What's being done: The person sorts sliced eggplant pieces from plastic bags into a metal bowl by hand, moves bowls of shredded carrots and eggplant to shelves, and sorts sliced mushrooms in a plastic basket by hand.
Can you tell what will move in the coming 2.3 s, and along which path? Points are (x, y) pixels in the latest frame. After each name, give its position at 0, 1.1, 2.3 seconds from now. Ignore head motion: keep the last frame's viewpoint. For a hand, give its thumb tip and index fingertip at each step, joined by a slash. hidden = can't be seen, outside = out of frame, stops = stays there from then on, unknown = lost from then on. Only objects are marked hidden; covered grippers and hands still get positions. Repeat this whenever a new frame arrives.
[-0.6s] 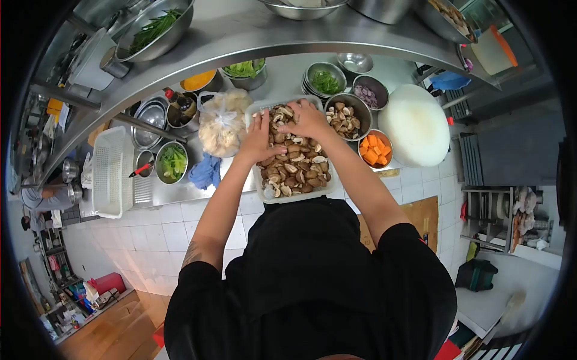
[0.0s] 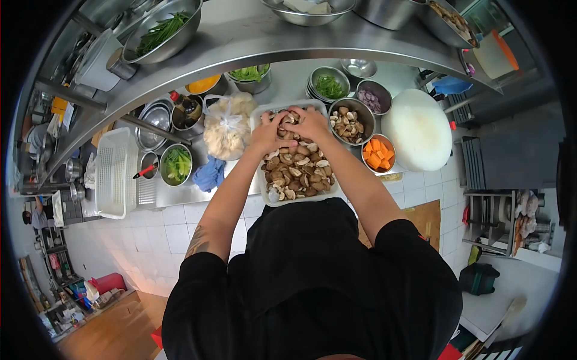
handful of sliced mushrooms: (288, 124) (338, 103) (354, 115)
left hand: (295, 145)/(283, 111) (335, 114)/(333, 90) (256, 143)/(260, 131)
right hand: (284, 128)/(291, 108) (339, 103)/(338, 97) (337, 126)/(335, 115)

